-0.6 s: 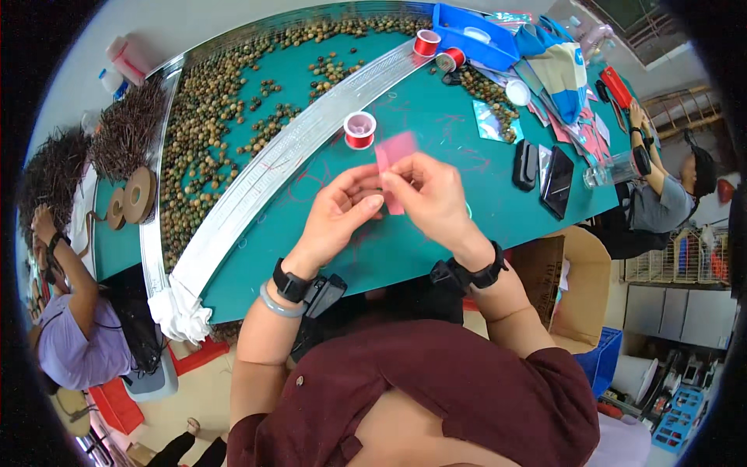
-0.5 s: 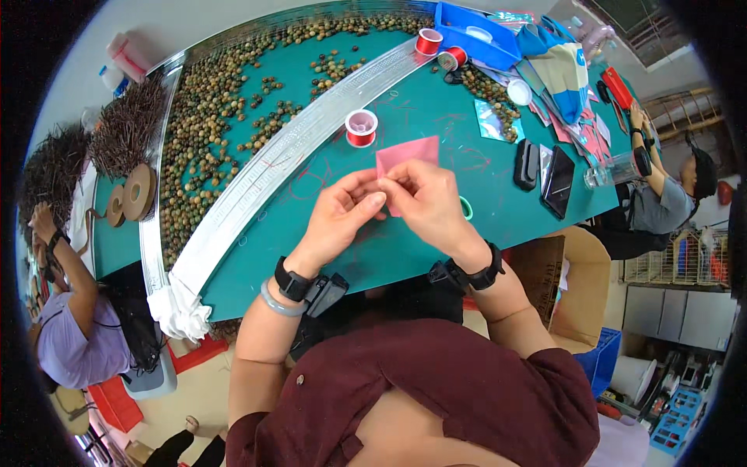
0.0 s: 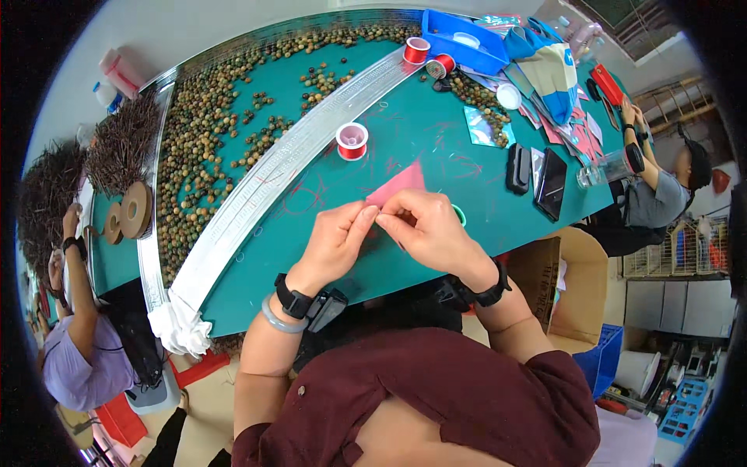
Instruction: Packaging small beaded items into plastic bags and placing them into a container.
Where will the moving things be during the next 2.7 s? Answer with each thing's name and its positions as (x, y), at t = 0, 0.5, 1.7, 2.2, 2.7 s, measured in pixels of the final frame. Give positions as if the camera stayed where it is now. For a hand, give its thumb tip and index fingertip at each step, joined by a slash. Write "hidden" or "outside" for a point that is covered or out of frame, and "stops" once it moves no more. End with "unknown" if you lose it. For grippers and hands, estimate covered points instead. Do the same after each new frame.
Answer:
small pink plastic bag: (397, 193) (378, 193) (364, 215) (353, 205) (353, 201)
green-brown beaded bracelet: hidden hidden hidden (491, 124) (375, 167)
left hand: (375, 211)/(367, 225) (371, 215)/(362, 227) (374, 229)/(363, 178) (378, 222)/(355, 170) (376, 217)/(350, 167)
right hand: (382, 220)/(391, 220) (383, 211)/(390, 210) (394, 212)/(396, 199) (497, 125)/(504, 125) (409, 157)/(409, 141)

